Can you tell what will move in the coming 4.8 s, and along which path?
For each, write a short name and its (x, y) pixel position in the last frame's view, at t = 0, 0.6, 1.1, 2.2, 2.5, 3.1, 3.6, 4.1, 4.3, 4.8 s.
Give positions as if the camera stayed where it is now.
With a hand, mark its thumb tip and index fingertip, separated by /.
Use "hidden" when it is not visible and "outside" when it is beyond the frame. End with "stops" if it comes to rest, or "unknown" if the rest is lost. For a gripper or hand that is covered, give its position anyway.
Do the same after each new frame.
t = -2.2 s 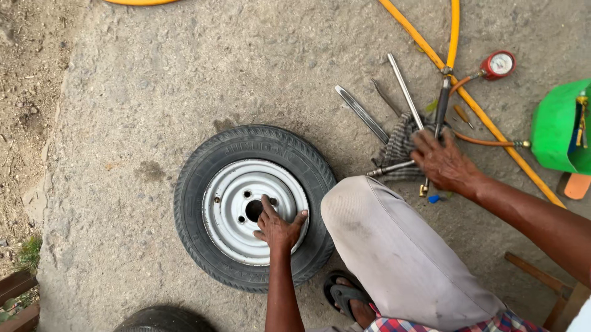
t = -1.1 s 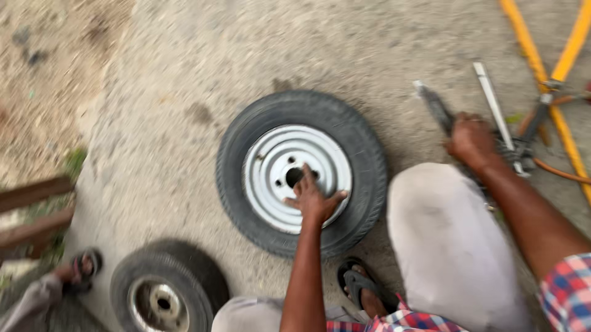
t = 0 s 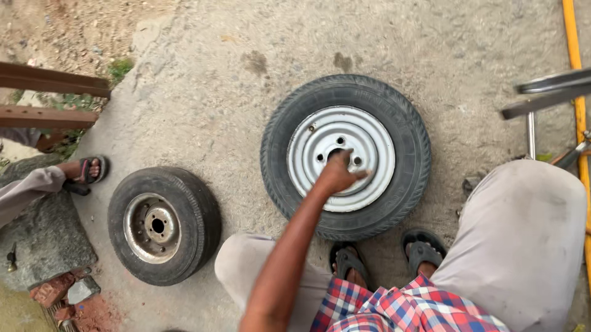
dark flat tire lever: (549, 100) (357, 119) (277, 146) hidden hidden hidden hidden hidden hidden hidden
chrome tire lever: (559, 81) (390, 111) (354, 118) hidden hidden hidden hidden hidden hidden hidden
left hand: (373, 171)/(353, 142) (372, 182)/(365, 168) (326, 157)/(328, 156) outside outside outside outside outside outside unknown
right hand: (545, 86)/(548, 73) (402, 91)/(397, 94) (393, 128)/(388, 125) outside unknown

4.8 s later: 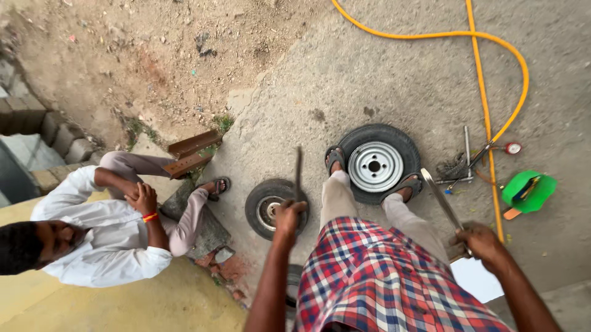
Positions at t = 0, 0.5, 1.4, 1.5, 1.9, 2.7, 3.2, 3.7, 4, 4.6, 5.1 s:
dark flat tire lever: (298, 180) (332, 157) (361, 129) (363, 129) (358, 125) (358, 129) (357, 124) stops
chrome tire lever: (447, 210) (422, 172) (399, 111) (398, 108) (399, 116) (398, 112) (399, 111) (400, 112) (400, 112) (397, 109) (396, 105)
left hand: (303, 203)/(297, 200) (333, 180)/(330, 178) (358, 134)/(359, 137) (359, 133)/(360, 136) (354, 127)/(358, 131) (358, 131)/(360, 133) (354, 128)/(358, 129) (353, 128)/(357, 129) (356, 130)/(360, 132) (360, 127)/(363, 132) (363, 128)/(364, 131)
right hand: (455, 231)/(453, 233) (431, 189)/(433, 185) (399, 121)/(406, 116) (401, 119)/(406, 114) (403, 123)/(407, 120) (401, 120)/(406, 116) (402, 121)/(408, 117) (403, 121)/(409, 117) (400, 123)/(409, 117) (402, 120)/(405, 116) (401, 113)/(404, 111)

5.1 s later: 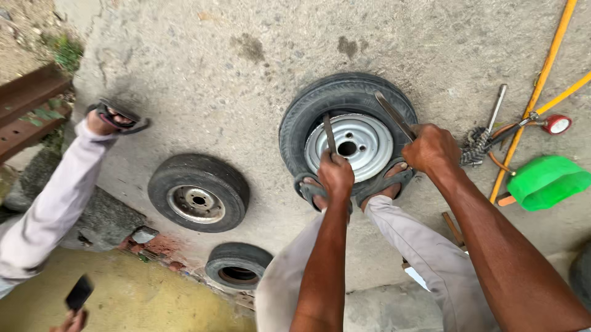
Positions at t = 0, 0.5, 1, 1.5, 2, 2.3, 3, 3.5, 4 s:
dark flat tire lever: (331, 140) (332, 137) (329, 139) (333, 141) (330, 146) (327, 148) (324, 151) (316, 137) (317, 138)
chrome tire lever: (399, 121) (394, 120) (398, 119) (393, 117) (393, 118) (381, 116) (362, 110) (346, 130) (345, 139)
left hand: (335, 155)/(334, 151) (346, 151)/(351, 157) (347, 161)/(342, 166) (352, 167)/(341, 161) (349, 172)/(334, 166) (343, 173)/(328, 166) (342, 172)/(332, 168) (329, 164)/(324, 162) (326, 160)/(322, 158)
right hand: (409, 149)/(412, 133) (406, 148)/(407, 133) (410, 150)/(413, 135) (407, 153)/(416, 142) (411, 147)/(415, 128) (400, 128)/(405, 118) (374, 112)/(376, 104) (363, 162)/(368, 152) (355, 164)/(360, 149)

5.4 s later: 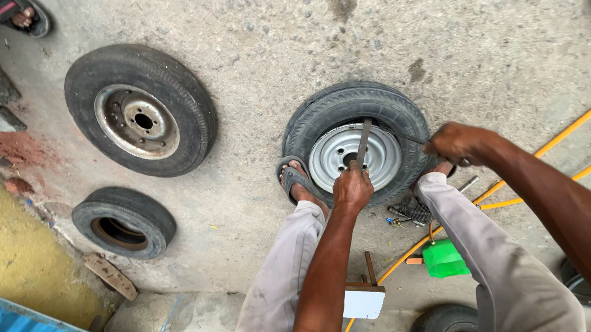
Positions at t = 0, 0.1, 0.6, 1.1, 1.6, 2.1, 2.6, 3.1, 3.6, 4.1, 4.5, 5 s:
dark flat tire lever: (363, 148) (364, 146) (364, 147) (369, 147) (369, 152) (357, 152) (354, 160) (336, 155) (352, 150) (319, 162) stops
chrome tire lever: (414, 140) (413, 141) (407, 152) (396, 158) (395, 168) (445, 176) (464, 118) (460, 112) (444, 117) (461, 191) (382, 154) (386, 146)
left hand: (366, 172)/(358, 169) (367, 172)/(358, 169) (366, 176)/(357, 172) (364, 175)/(354, 160) (362, 173)/(353, 160) (355, 176)/(345, 172) (363, 179)/(354, 185) (339, 172)/(336, 172) (370, 156)/(355, 157) (372, 212)/(372, 205) (312, 209)/(311, 204) (310, 183)/(314, 176)
right hand: (425, 149)/(435, 166) (422, 152)/(433, 167) (415, 172)/(424, 179) (390, 187)/(393, 191) (389, 197)/(391, 197) (467, 199)/(476, 194) (471, 155)/(474, 154) (469, 146)/(471, 147) (459, 150)/(463, 138) (458, 198)/(463, 192) (402, 168)/(413, 164) (398, 160)/(403, 156)

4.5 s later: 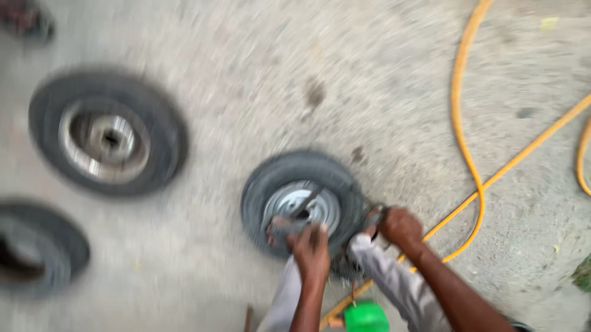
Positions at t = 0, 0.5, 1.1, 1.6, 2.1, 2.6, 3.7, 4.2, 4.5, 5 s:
chrome tire lever: (369, 203) (371, 198) (368, 193) (364, 196) (372, 193) (382, 211) (376, 209) (370, 216) (371, 223) (343, 234)
left hand: (325, 231)/(320, 229) (317, 211)/(317, 208) (324, 199)/(321, 197) (337, 196)/(328, 194) unknown
right hand: (384, 217)/(392, 216) (379, 211)/(382, 209) (372, 204)/(375, 200) (368, 203)/(373, 199) (375, 207)/(380, 202) (403, 229)/(403, 222) (400, 206)/(410, 210) (392, 217)/(401, 223) (390, 229)/(396, 242) (350, 258)/(351, 271)

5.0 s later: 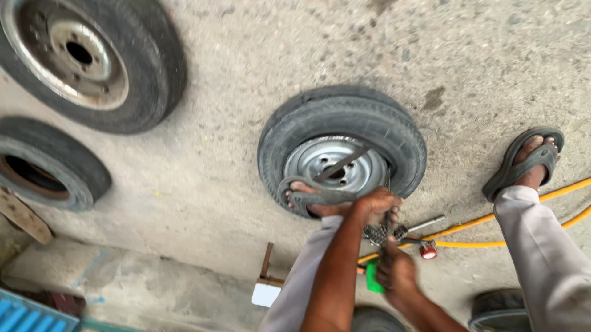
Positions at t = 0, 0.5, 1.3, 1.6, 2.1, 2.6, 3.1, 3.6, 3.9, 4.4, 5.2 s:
chrome tire lever: (388, 207) (403, 209) (423, 212) (426, 215) (403, 226) (394, 230) (380, 235) outside (303, 329) outside outside
left hand: (413, 194)/(410, 198) (361, 199)/(357, 189) (429, 202)/(399, 205) (424, 206)/(401, 205) (408, 212)/(393, 209) (373, 197)/(366, 195) (229, 325)/(224, 309) outside outside outside outside
right hand: (388, 239)/(386, 256) (323, 227)/(318, 234) (457, 230)/(460, 238) (453, 229)/(458, 240) (416, 248)/(415, 270) (360, 243)/(350, 257) (380, 276)/(375, 277) outside outside outside outside

